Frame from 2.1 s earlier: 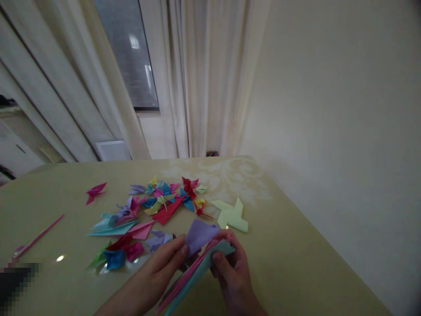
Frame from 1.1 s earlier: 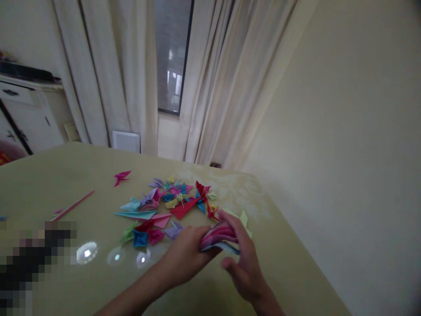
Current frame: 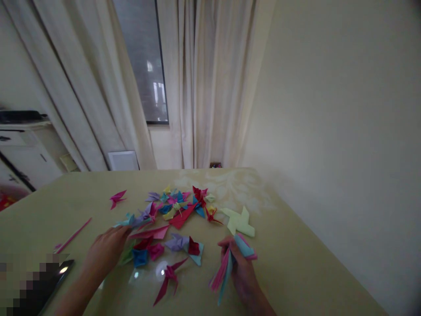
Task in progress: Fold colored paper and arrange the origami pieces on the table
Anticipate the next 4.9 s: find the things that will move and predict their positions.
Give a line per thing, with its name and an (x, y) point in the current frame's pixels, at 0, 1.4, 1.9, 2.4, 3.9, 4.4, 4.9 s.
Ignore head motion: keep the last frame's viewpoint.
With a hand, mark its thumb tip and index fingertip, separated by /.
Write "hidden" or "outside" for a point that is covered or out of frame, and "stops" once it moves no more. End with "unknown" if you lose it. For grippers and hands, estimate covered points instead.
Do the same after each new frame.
stack of folded paper airplanes: (229, 262) (211, 286) (204, 298) (208, 285) (205, 276) (202, 281) (204, 296)
right hand: (230, 239)/(221, 246) (224, 265)/(222, 252) (206, 287)/(200, 273) (203, 289)/(201, 275) (201, 272)/(208, 256) (198, 281)/(200, 257) (196, 285)/(198, 284)

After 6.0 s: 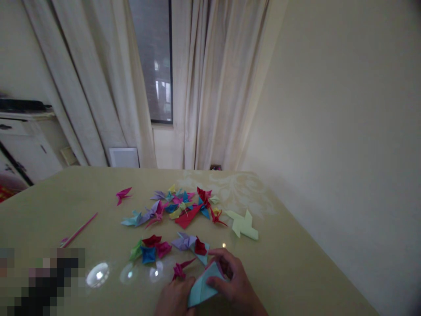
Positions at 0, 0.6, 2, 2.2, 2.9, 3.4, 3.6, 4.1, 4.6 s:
stack of folded paper airplanes: (207, 285) (207, 301) (204, 313) stops
light blue paper airplane: (203, 255) (203, 255) (203, 255) (203, 255) (192, 265) (207, 240) (191, 297) (208, 306) (208, 306)
magenta paper crane: hidden (171, 241) (174, 246) (184, 260) (167, 244) (166, 243) (168, 246) (233, 274) (291, 275)
pale green paper pinwheel: (242, 225) (242, 225) (238, 223) (234, 233) (223, 244) stops
right hand: (207, 284)/(206, 257) (219, 298)/(216, 285) (239, 220)/(242, 213) (231, 233)/(236, 226) (185, 248)/(192, 241) (211, 242)/(208, 235) (199, 285)/(196, 276) (231, 263)/(227, 262) (289, 273)/(296, 257)

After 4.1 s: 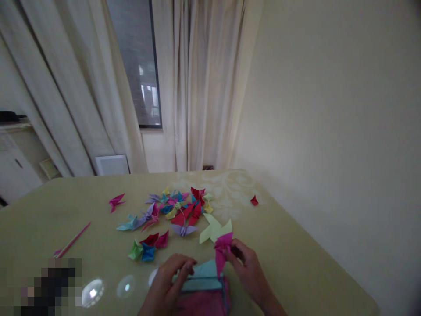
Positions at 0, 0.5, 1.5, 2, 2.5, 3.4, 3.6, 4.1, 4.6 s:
magenta paper crane: (223, 248) (275, 251) (279, 253) stops
small blue origami piece: (148, 253) (149, 251) (130, 263) (190, 251) (253, 199) (249, 201) stops
small magenta origami piece: (162, 240) (162, 240) (168, 245) (200, 248) (248, 199) (245, 209) stops
small red origami piece: (150, 240) (150, 240) (150, 240) (150, 240) (154, 232) (202, 246) (206, 242) (236, 212) (237, 209)
left hand: (189, 262)/(191, 268) (152, 255)/(153, 250) (140, 263)/(135, 257) (198, 253)/(198, 240) (154, 244)/(157, 235) (197, 253)/(202, 255) (198, 244)/(203, 238) (174, 241)/(178, 244) (182, 235)/(184, 240)
right hand: (225, 249)/(221, 250) (276, 252)/(282, 239) (171, 244)/(171, 242) (197, 252)/(199, 249) (243, 191)/(242, 190) (208, 248)/(207, 248) (214, 237)/(215, 240) (240, 215)/(241, 216) (215, 230)/(214, 223)

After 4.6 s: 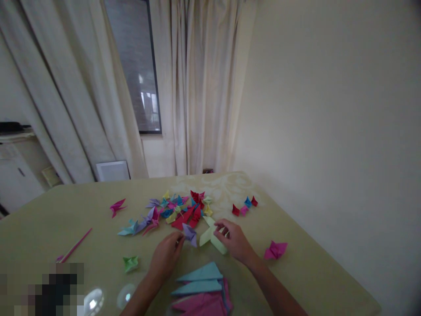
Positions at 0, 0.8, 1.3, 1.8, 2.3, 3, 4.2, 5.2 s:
red paper airplane: (183, 219) (185, 217) (185, 220) (212, 241) (206, 290) stops
lavender paper crane: (189, 234) (297, 234) (296, 247) stops
pale green paper crane: (172, 217) (172, 217) (172, 217) (172, 217) (178, 214) (226, 239) (255, 244) (244, 237)
red paper crane: (195, 217) (195, 217) (195, 217) (195, 217) (195, 217) (195, 217) (186, 211) (221, 230)
left hand: (183, 238)/(184, 243) (181, 230)/(181, 222) (177, 227)/(179, 229) (204, 256)/(204, 264) (181, 214)/(183, 216) (209, 238)/(219, 234) (186, 223)/(193, 218) (221, 239)/(225, 242)
right hand: (215, 232)/(213, 225) (296, 239)/(298, 240) (279, 240)/(278, 240) (214, 246)/(211, 259) (221, 265)/(221, 259) (231, 237)/(229, 239) (253, 241)/(252, 236) (228, 236)/(224, 234)

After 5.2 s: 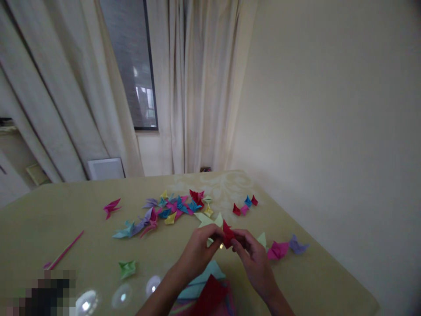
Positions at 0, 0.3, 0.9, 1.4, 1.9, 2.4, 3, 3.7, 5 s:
red paper crane: (228, 234) (238, 241) (244, 256) stops
small yellow origami piece: (209, 212) (209, 212) (209, 211) (224, 209) (231, 207) (239, 204) stops
pink paper crane: (150, 226) (150, 226) (155, 219) (164, 220) (190, 218) (230, 226) (275, 222) hidden (268, 239)
small yellow origami piece: (170, 219) (170, 219) (170, 219) (170, 219) hidden hidden (170, 223) (206, 226) (233, 201)
blue folded origami piece: (164, 214) (164, 214) (164, 214) (164, 214) (164, 214) (164, 214) (164, 214) (164, 214) (188, 216)
left hand: (224, 241)/(229, 244) (194, 223)/(200, 215) (159, 224)/(161, 226) (163, 216)/(166, 215) (192, 221)/(191, 221) (178, 225)/(183, 216) (174, 224)/(173, 220) (208, 231)/(211, 221) (190, 220)/(193, 213)
right hand: (231, 238)/(226, 236) (240, 242)/(237, 239) (215, 216)/(213, 212) (225, 205)/(224, 206) (226, 201)/(224, 202) (227, 219)/(226, 217) (277, 224)/(273, 216) (240, 229)/(237, 221) (199, 217)/(199, 212)

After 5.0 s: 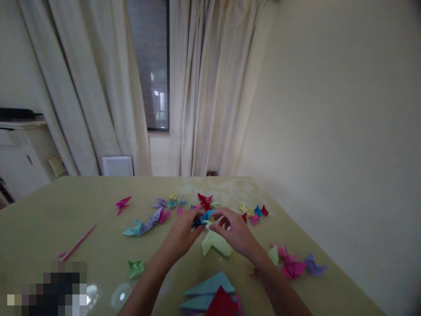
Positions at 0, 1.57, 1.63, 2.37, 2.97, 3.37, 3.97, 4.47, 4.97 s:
blue folded origami piece: (199, 220) (239, 217) stops
light blue paper crane: (135, 229) (193, 227) (193, 227) (220, 219) (264, 228) (260, 243) stops
small lavender origami piece: (151, 221) (151, 221) (151, 221) (157, 210) (157, 221) (173, 221) (214, 218) (249, 214) (249, 214)
left hand: (200, 224)/(203, 218) (203, 211)/(203, 212) (202, 211)/(203, 211) (159, 220)/(162, 210) (152, 228)/(155, 228) (180, 216)/(176, 223) (196, 216)/(198, 213) (188, 230)/(191, 226) (189, 230)/(194, 221)
right hand: (211, 223)/(211, 218) (196, 233)/(194, 228) (196, 233)/(194, 229) (224, 212)/(220, 211) (269, 222)/(266, 222) (253, 230)/(251, 233) (220, 214)/(220, 216) (242, 197)/(240, 196) (209, 221)/(209, 220)

